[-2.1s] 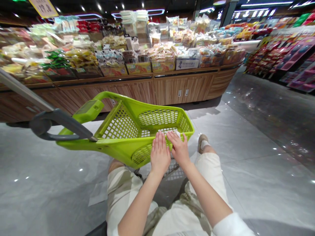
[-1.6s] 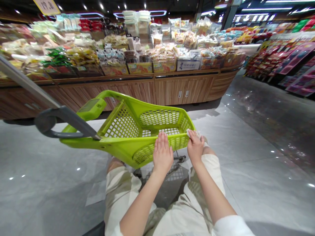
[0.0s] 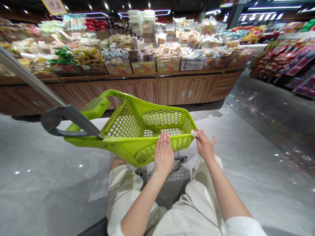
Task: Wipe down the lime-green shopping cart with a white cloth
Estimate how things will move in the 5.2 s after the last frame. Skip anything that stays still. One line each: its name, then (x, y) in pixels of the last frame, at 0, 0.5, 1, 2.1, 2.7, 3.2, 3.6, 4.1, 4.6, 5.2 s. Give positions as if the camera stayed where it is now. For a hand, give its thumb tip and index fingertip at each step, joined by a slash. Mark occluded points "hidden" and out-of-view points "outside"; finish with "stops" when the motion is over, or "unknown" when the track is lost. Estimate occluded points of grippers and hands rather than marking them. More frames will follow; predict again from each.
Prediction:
white cloth: (194, 134) (173, 135) (193, 134) (176, 135) (181, 134) (194, 131) (177, 134) (189, 133) (195, 132) (187, 133)
right hand: (198, 139)/(193, 131) (173, 143)/(167, 134) (197, 139)/(191, 131) (181, 144)/(173, 133) (178, 143)/(172, 131) (195, 139)/(191, 130) (177, 144)/(168, 133) (186, 141)/(180, 130) (198, 138)/(192, 130) (190, 141)/(183, 131)

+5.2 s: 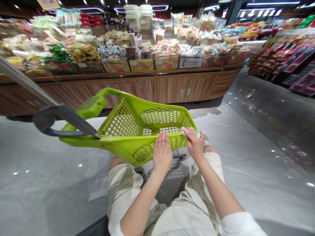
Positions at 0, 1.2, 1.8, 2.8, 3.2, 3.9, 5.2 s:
lime-green shopping cart: (141, 129) (139, 130) (138, 130) (139, 130) (138, 130) (142, 125) (146, 114)
white cloth: (186, 131) (173, 134) (171, 133) (194, 132) (173, 133) (196, 136) (161, 142)
left hand: (168, 146)/(167, 132) (167, 147)/(165, 134) (167, 147)/(165, 135) (167, 147)/(166, 133) (166, 147)/(165, 134) (168, 145)/(164, 132) (160, 156)/(155, 141)
right hand: (189, 139)/(183, 129) (174, 144)/(166, 133) (170, 144)/(162, 133) (198, 139)/(192, 129) (175, 143)/(165, 133) (197, 139)/(190, 136) (164, 152)/(156, 142)

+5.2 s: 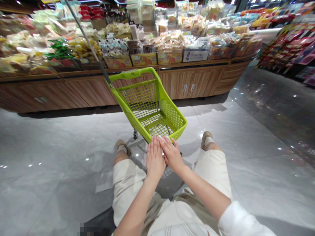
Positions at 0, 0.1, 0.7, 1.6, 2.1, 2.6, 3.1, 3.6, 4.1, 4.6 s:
white cloth: (164, 138) (166, 136) (172, 131) (175, 134) (181, 129) (187, 126) (187, 124) (186, 123) (171, 135) (186, 123)
left hand: (163, 152)/(158, 137) (164, 152)/(159, 137) (167, 151)/(162, 136) (169, 151)/(164, 136) stops
right hand: (168, 148)/(159, 138) (173, 145)/(163, 137) (178, 138)/(168, 132) (175, 142)/(167, 132) (179, 138)/(173, 128) (185, 134)/(178, 124) (187, 133)/(179, 124) (192, 129)/(184, 121) (173, 147)/(164, 136) (193, 129)/(185, 121)

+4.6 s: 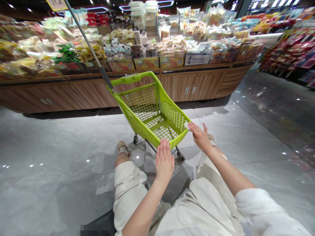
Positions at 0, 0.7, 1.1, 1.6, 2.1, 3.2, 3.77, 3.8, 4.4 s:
white cloth: (188, 126) (189, 123) (172, 138) (176, 135) (187, 124) stops
right hand: (194, 132)/(187, 124) (194, 130)/(185, 123) (176, 149)/(167, 141) (182, 144)/(174, 134) (193, 133)/(185, 123) stops

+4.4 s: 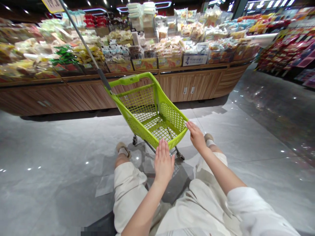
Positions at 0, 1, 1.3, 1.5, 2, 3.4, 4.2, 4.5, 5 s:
white cloth: (187, 123) (180, 130) (178, 133) (173, 136) (170, 138) (179, 130) (186, 122) (169, 139) (175, 135)
right hand: (193, 133)/(185, 122) (187, 139)/(177, 129) (182, 144)/(173, 132) (179, 147)/(168, 138) (175, 153)/(165, 141) (187, 139)/(177, 129) (194, 133)/(185, 121) (175, 153)/(165, 142) (180, 147)/(172, 134)

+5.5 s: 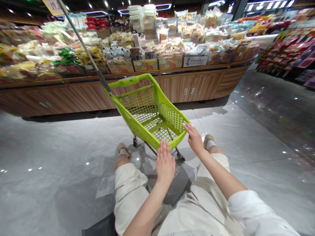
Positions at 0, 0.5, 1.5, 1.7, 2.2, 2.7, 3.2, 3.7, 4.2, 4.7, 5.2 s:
white cloth: (186, 125) (187, 123) (171, 139) (187, 123) (180, 131) (172, 138) (170, 139) (184, 127) (192, 123) (191, 125) (178, 132)
right hand: (191, 136)/(183, 124) (194, 133)/(185, 123) (179, 151)/(168, 141) (195, 135)/(186, 123) (189, 141)/(178, 130) (179, 150)/(168, 140) (177, 153)/(169, 140) (189, 140)/(182, 126) (197, 134)/(188, 123) (196, 134)/(192, 123) (186, 144)/(176, 132)

